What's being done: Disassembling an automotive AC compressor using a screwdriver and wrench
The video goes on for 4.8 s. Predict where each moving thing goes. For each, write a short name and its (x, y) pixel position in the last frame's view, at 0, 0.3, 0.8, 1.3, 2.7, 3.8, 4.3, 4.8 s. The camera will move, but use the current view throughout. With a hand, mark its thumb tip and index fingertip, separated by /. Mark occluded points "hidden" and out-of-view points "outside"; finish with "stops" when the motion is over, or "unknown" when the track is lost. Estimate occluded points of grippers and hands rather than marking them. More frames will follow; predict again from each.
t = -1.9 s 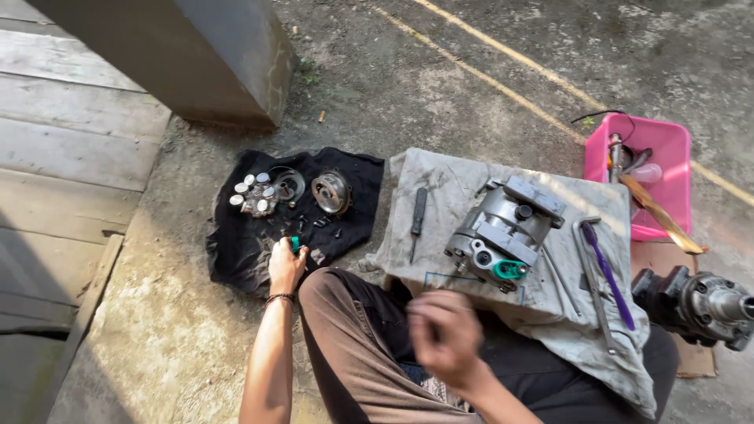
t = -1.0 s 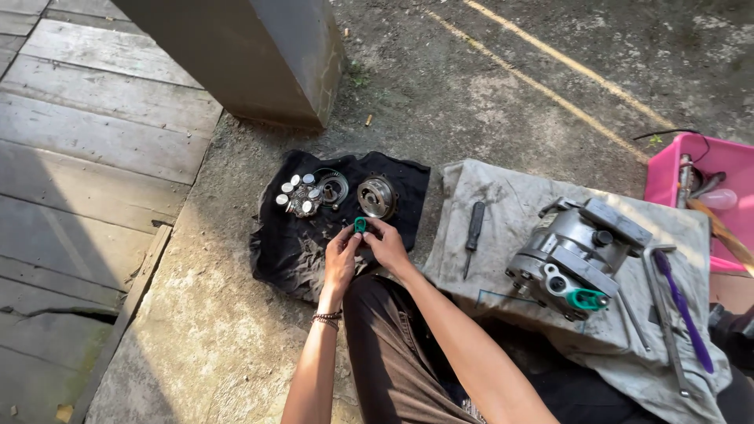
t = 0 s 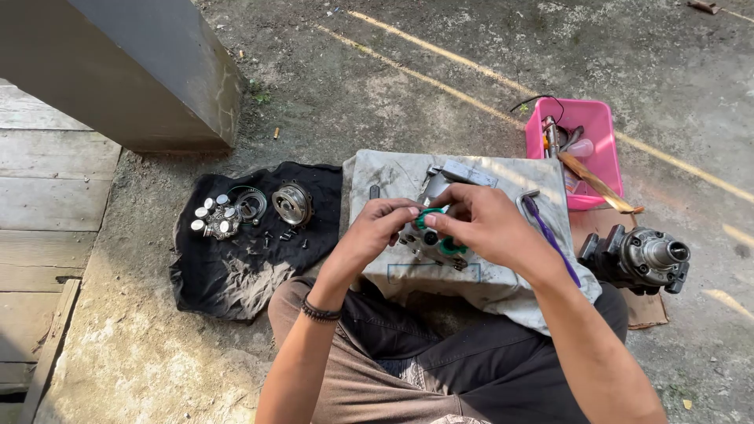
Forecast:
green plastic port cap: (428, 218) (430, 218) (429, 226) (430, 229) (431, 234) (431, 237) (434, 246) (434, 246)
long silver hex key: (503, 258) (503, 258) (503, 258) (503, 258) (503, 258) (503, 258) (503, 258) (496, 238)
left hand: (412, 212)/(424, 216) (420, 207)/(422, 213) (420, 215)/(428, 212) (424, 213)/(426, 212) (422, 230)/(429, 213) (441, 243)/(431, 214) (441, 269)/(405, 204) (447, 280)/(434, 200)
right hand: (433, 220)/(437, 214) (431, 222)/(440, 217) (436, 219)/(442, 223) (437, 216)/(438, 215) (437, 218)/(434, 221) (444, 214)/(443, 210) (521, 243)/(519, 235) (500, 251)/(513, 254)

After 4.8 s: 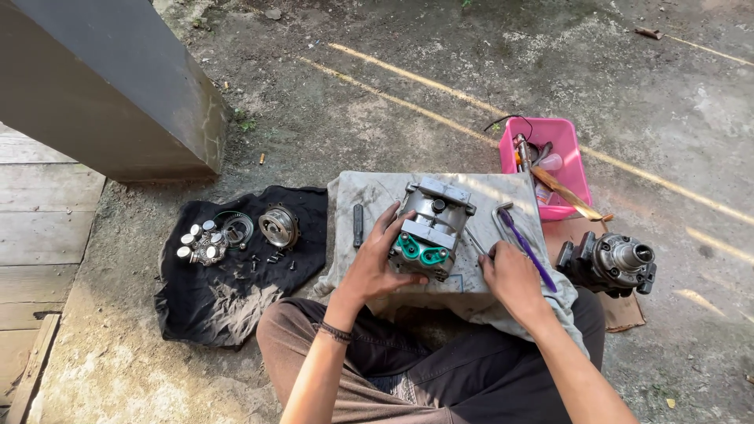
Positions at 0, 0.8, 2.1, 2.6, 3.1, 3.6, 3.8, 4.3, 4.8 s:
long silver hex key: (477, 244) (476, 239) (436, 306) (425, 314) (485, 242) (457, 198) (466, 213) (442, 315) (438, 316)
left hand: (432, 285)/(415, 210) (435, 275)/(404, 233) (410, 243)/(418, 233) (410, 252)/(421, 242) (415, 237)/(419, 235) (411, 234)/(417, 234) (410, 236)/(416, 233) (412, 248)/(424, 244) (409, 251)/(415, 237)
right hand: (483, 257)/(495, 259) (485, 256)/(497, 259) (428, 309)/(423, 301) (414, 323)/(414, 332) (489, 249)/(491, 253) (464, 200)/(471, 198) (476, 220)/(478, 217) (432, 323)/(434, 328) (428, 326)/(423, 336)

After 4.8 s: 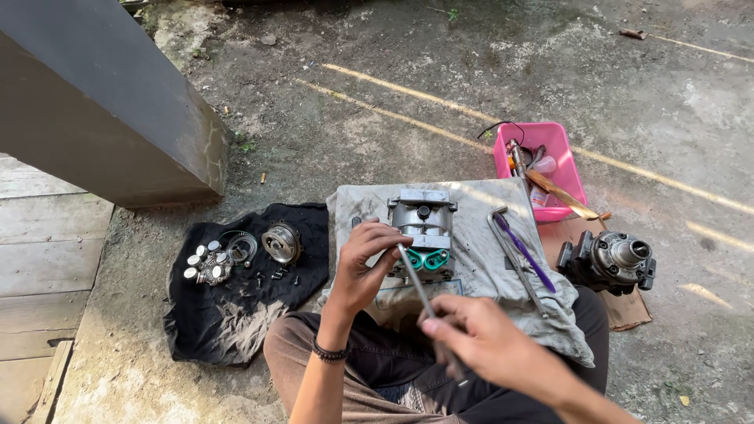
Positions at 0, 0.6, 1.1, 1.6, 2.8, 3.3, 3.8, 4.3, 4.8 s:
long silver hex key: (428, 309) (454, 222) (439, 207) (458, 244) (436, 309) (449, 246) (456, 249) (459, 253) (452, 230)
right hand: (428, 328)/(424, 337) (470, 218)/(475, 223) (450, 204)/(452, 209) (474, 247)/(479, 255) (436, 314)/(427, 321) (454, 271)/(444, 271) (462, 271)/(455, 273) (476, 257)/(466, 256) (463, 226)/(477, 230)

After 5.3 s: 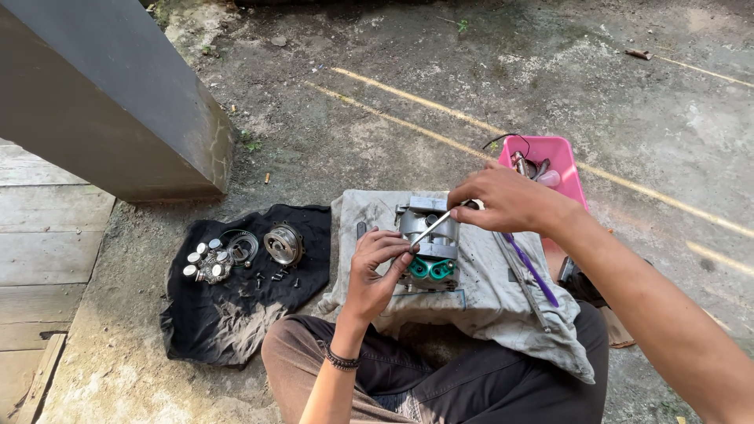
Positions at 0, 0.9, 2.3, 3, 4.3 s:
long silver hex key: (444, 218) (467, 261) (473, 257) (449, 229) (439, 321)
left hand: (411, 251)/(418, 248) (410, 256)/(419, 247) (439, 293)/(409, 235) (419, 260)/(424, 254) (409, 263)/(419, 251)
right hand: (458, 212)/(460, 217) (483, 266)/(487, 280) (492, 261)/(481, 254) (464, 221)/(464, 227) (436, 313)/(436, 336)

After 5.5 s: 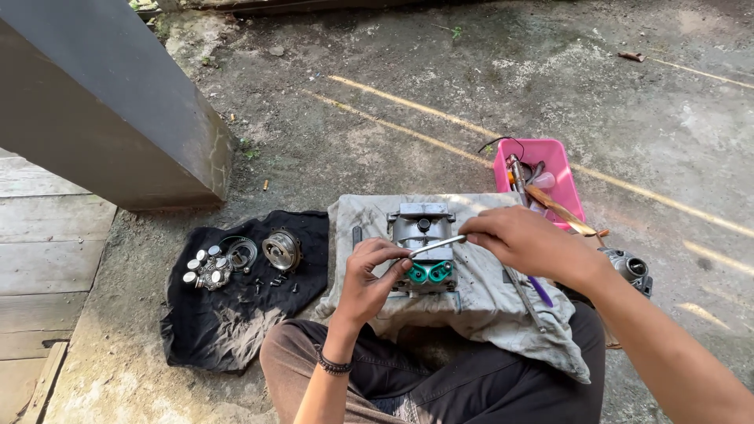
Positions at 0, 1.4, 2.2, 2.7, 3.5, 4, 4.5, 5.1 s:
long silver hex key: (457, 239) (454, 313) (466, 274) (374, 316) (461, 251) (454, 244) (444, 239) (443, 233)
right hand: (472, 240)/(464, 235) (450, 315)/(438, 326) (480, 280)/(474, 288) (372, 313)/(357, 319) (473, 253)/(461, 249) (467, 240)/(454, 240) (455, 233)/(450, 236) (456, 231)/(451, 235)

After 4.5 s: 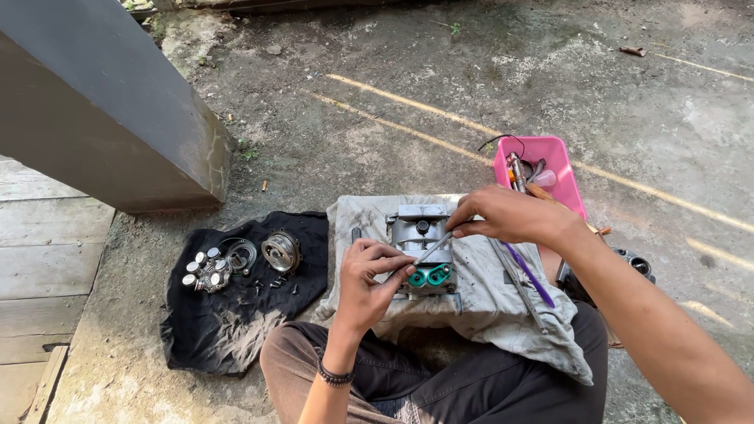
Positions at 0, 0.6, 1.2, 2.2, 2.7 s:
long silver hex key: (444, 239) (443, 234) (405, 337) (448, 240) (439, 329)
right hand: (455, 233)/(450, 236) (456, 232)/(451, 235) (405, 331)/(399, 338) (460, 236)/(451, 239) (433, 325)/(436, 339)

